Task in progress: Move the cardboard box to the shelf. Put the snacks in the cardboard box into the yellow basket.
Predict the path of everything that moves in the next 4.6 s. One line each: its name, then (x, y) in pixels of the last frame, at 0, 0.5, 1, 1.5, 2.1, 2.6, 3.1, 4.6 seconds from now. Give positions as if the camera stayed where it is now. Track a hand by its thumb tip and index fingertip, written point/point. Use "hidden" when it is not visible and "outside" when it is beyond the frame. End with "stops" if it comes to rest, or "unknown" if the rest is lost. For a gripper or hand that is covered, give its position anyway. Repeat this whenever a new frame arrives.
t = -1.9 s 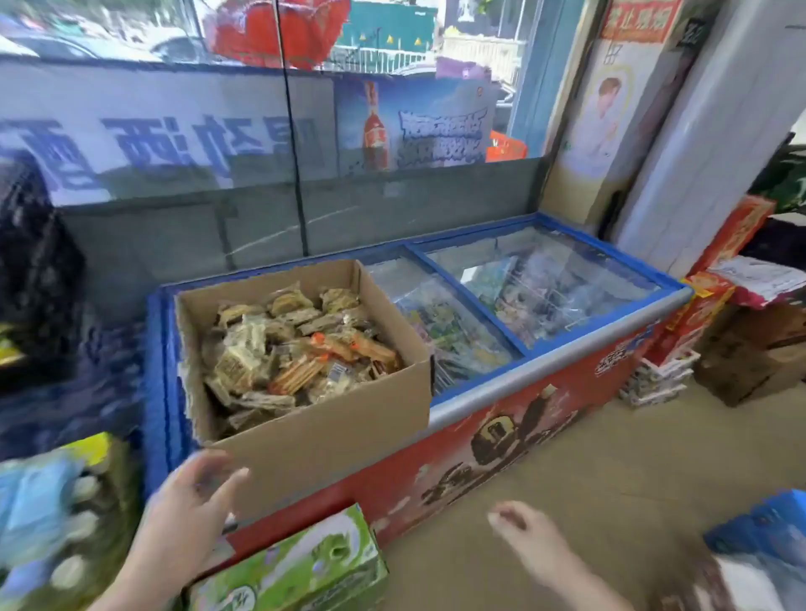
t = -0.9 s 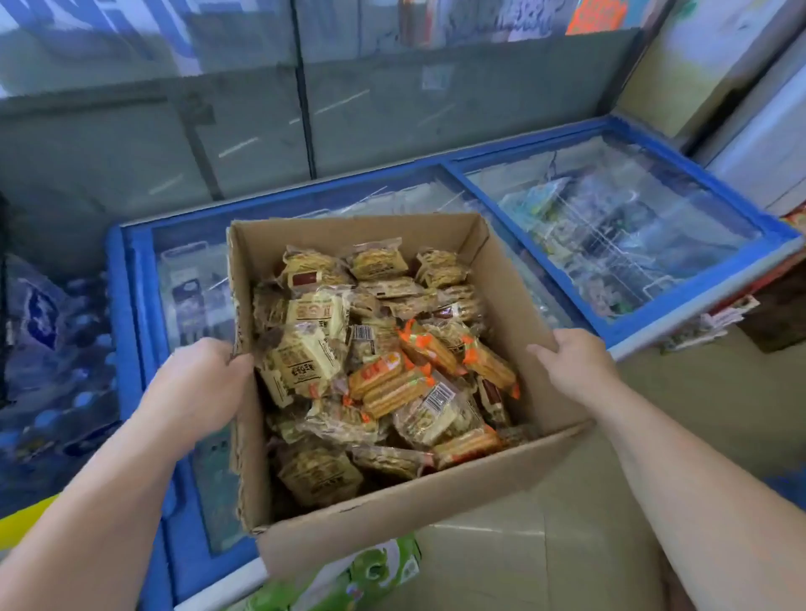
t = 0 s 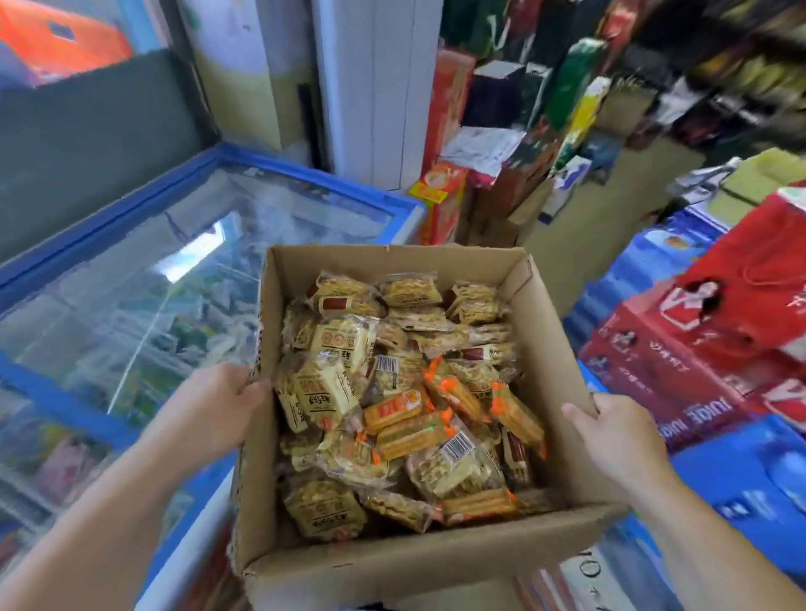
open cardboard box: (416, 422) (508, 222) (564, 156) (618, 121) (686, 102) (765, 112) (789, 131) (796, 157)
bunch of orange snack packets: (405, 423) (499, 226) (559, 157) (614, 121) (685, 102) (760, 109) (781, 127) outside
bunch of orange snack packets: (489, 403) (555, 245) (598, 180) (646, 141) (711, 123) (777, 134) (780, 146) (772, 164)
left hand: (260, 383)/(235, 416) (422, 186)/(409, 189) (508, 122)/(500, 129) (576, 89)/(566, 95) (655, 74)/(646, 77) (750, 83)/(740, 77) (801, 114)/(794, 105) (805, 121)/outside
right hand: (568, 407)/(604, 435) (613, 259)/(632, 257) (638, 183)/(644, 187) (681, 147)/(686, 150) (741, 128)/(745, 125) (799, 141)/(800, 134) (781, 148)/(777, 137) (781, 145)/(794, 153)

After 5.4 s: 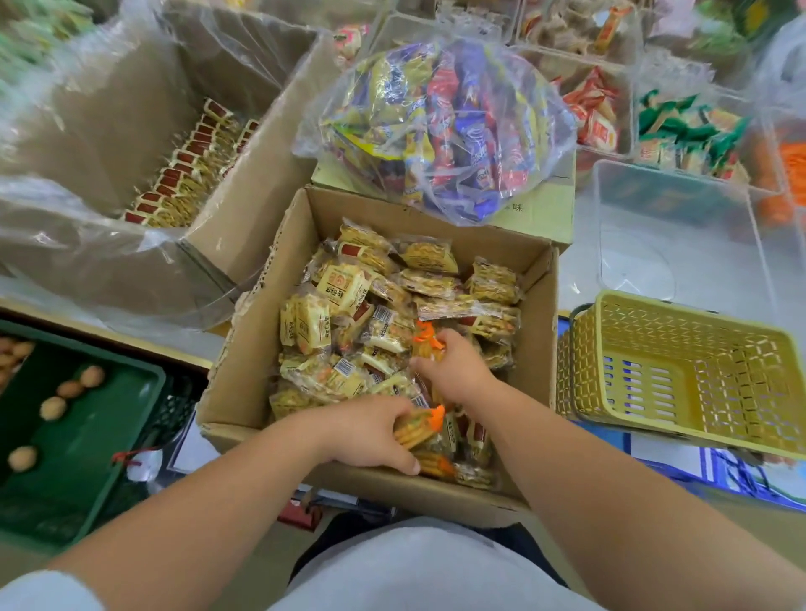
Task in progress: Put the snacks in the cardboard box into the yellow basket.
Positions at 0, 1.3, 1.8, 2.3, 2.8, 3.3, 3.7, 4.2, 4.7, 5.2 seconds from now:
bunch of orange snack packets: (418, 427) (378, 426) (416, 373) (700, 358) (690, 352) (649, 387) (631, 403) stops
bunch of orange snack packets: (428, 344) (421, 400) (473, 385) (696, 378) (628, 391) (653, 395) stops
bunch of pale yellow snack packets: hidden hidden hidden hidden hidden hidden hidden (405, 424) (414, 416) (491, 310)
left hand: (421, 467)/(416, 425) (366, 454)/(385, 410) (417, 416)/(439, 354) (701, 399)/(695, 341) (699, 383)/(682, 343) (663, 408)/(631, 352) (488, 370)/(464, 340) (349, 416)/(330, 356) (308, 401)/(350, 345) (353, 398)/(346, 355)
right hand: (408, 356)/(431, 338) (389, 399)/(390, 357) (444, 359)/(426, 326) (716, 370)/(716, 336) (661, 401)/(655, 355) (711, 405)/(692, 375) (598, 382)/(579, 356) (363, 420)/(390, 361) (401, 445)/(398, 358) (474, 315)/(524, 238)

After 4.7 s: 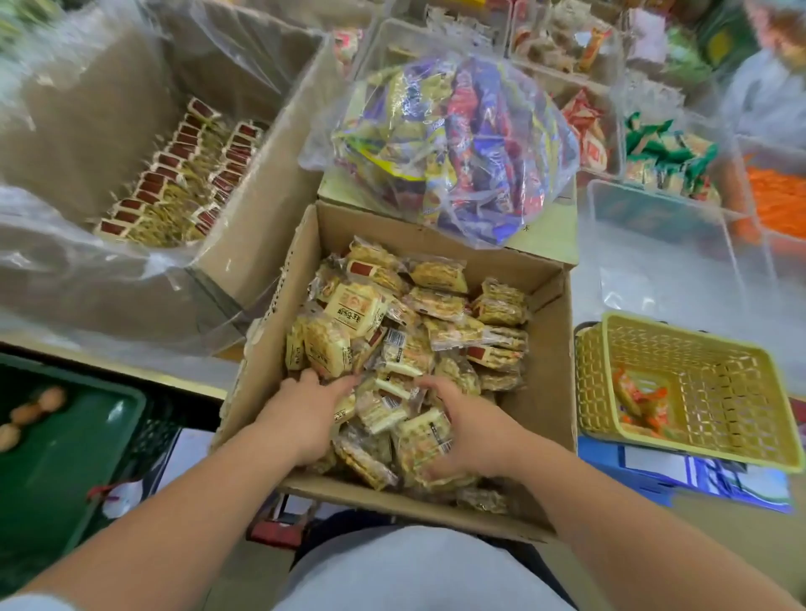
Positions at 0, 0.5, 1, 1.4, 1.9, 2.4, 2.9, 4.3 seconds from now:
bunch of orange snack packets: hidden (440, 452) hidden hidden hidden (402, 456) (434, 454) (508, 318)
bunch of pale yellow snack packets: (431, 441) (515, 336) (468, 343) (468, 343) (468, 343) (468, 343) (468, 343) hidden
left hand: (319, 429)/(360, 368) (372, 427)/(360, 380) (407, 443)/(413, 414) (369, 436)/(381, 433) (328, 451)/(345, 429) (352, 401)/(285, 332) (368, 330)/(316, 316) (407, 354)/(415, 305)
right hand: (425, 475)/(415, 382) (508, 346)/(552, 267) (450, 416)/(450, 405) (438, 449)/(443, 446) (387, 444)/(416, 420) (374, 419)/(387, 413) (411, 434)/(400, 408) (476, 315)/(469, 283)

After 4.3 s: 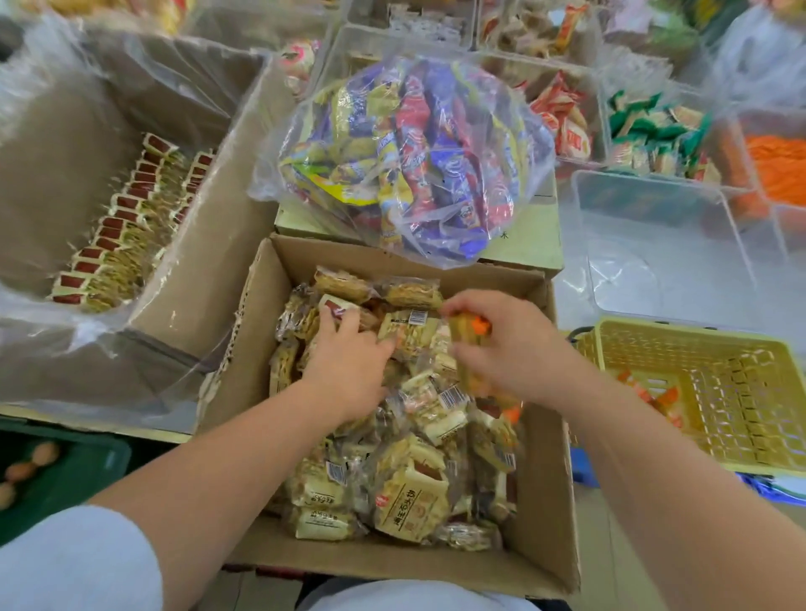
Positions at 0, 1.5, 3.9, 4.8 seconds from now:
bunch of orange snack packets: (476, 353) (483, 406) (698, 382) (690, 405)
bunch of orange snack packets: hidden hidden (515, 405) (605, 393)
left hand: (385, 386)/(391, 331) (389, 367)/(402, 318) (639, 432)/(585, 372) (727, 411)/(686, 364)
right hand: (446, 347)/(435, 311) (476, 419)/(448, 377) (689, 380)/(688, 361) (695, 408)/(692, 390)

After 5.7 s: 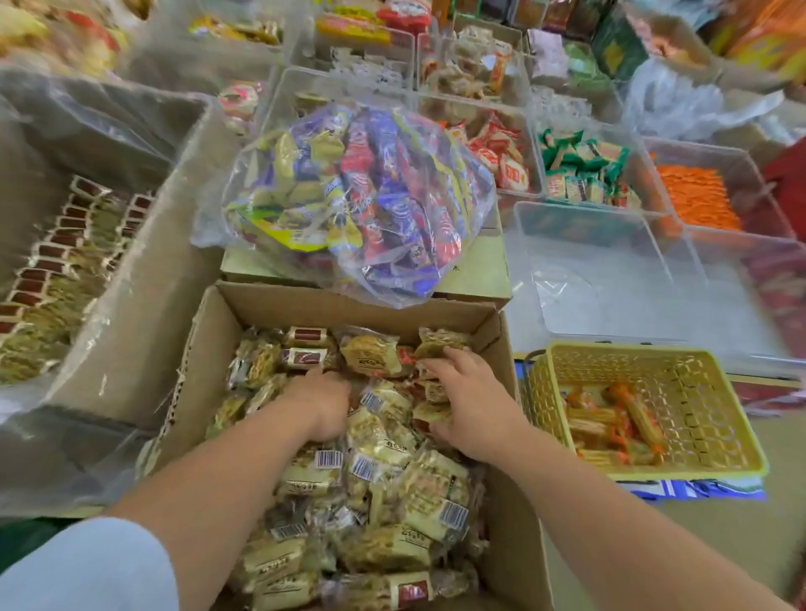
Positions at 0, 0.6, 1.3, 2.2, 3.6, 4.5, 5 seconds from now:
bunch of orange snack packets: (374, 407) (333, 409) (339, 397) (280, 359) (352, 388) (341, 399) (332, 423)
bunch of orange snack packets: hidden hidden (430, 375) (409, 364) hidden (389, 398) (393, 418)
left hand: (338, 417)/(343, 393) (298, 408)/(326, 399) (316, 423)/(316, 392) (295, 386)/(287, 360) (342, 439)/(332, 389) (328, 445)/(330, 404) (302, 469)/(323, 416)
right hand: (425, 424)/(422, 353) (426, 425)/(416, 370) (397, 468)/(411, 434) (399, 408)/(418, 368) (394, 417)/(384, 353) (391, 418)/(374, 370) (402, 436)/(394, 422)

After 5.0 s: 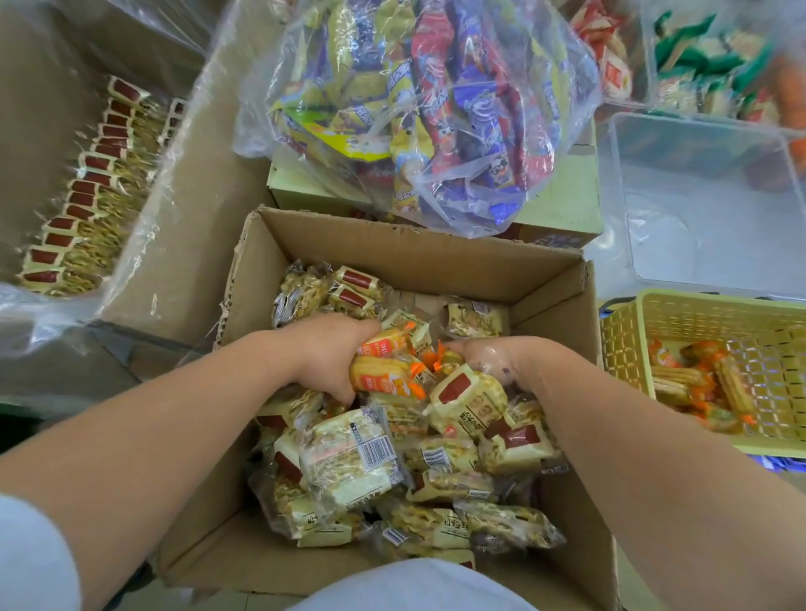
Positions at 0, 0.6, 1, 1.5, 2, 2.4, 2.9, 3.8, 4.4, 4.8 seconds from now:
bunch of orange snack packets: (388, 362) (369, 340) (368, 338) (353, 350) (315, 327) (309, 310) (547, 335) (701, 356) (680, 374) (680, 374)
bunch of orange snack packets: (447, 359) (472, 365) (444, 322) (418, 333) (418, 334) (470, 285) (790, 356) (752, 396) (734, 384) (734, 384)
left hand: (354, 402)/(375, 351) (351, 379)/(353, 339) (349, 380)/(346, 350) (334, 382)/(333, 363) (314, 364)/(313, 329) (327, 341)/(314, 306) (584, 376)/(597, 347) (724, 400)/(688, 340) (389, 407)/(334, 362) (367, 460)/(349, 404)
right hand: (456, 378)/(446, 363) (467, 403)/(460, 358) (451, 358)/(447, 335) (417, 362)/(402, 330) (407, 360)/(417, 351) (449, 307)/(455, 291) (771, 379)/(785, 364) (799, 387)/outside (614, 401)/(609, 375) (376, 360)/(385, 319)

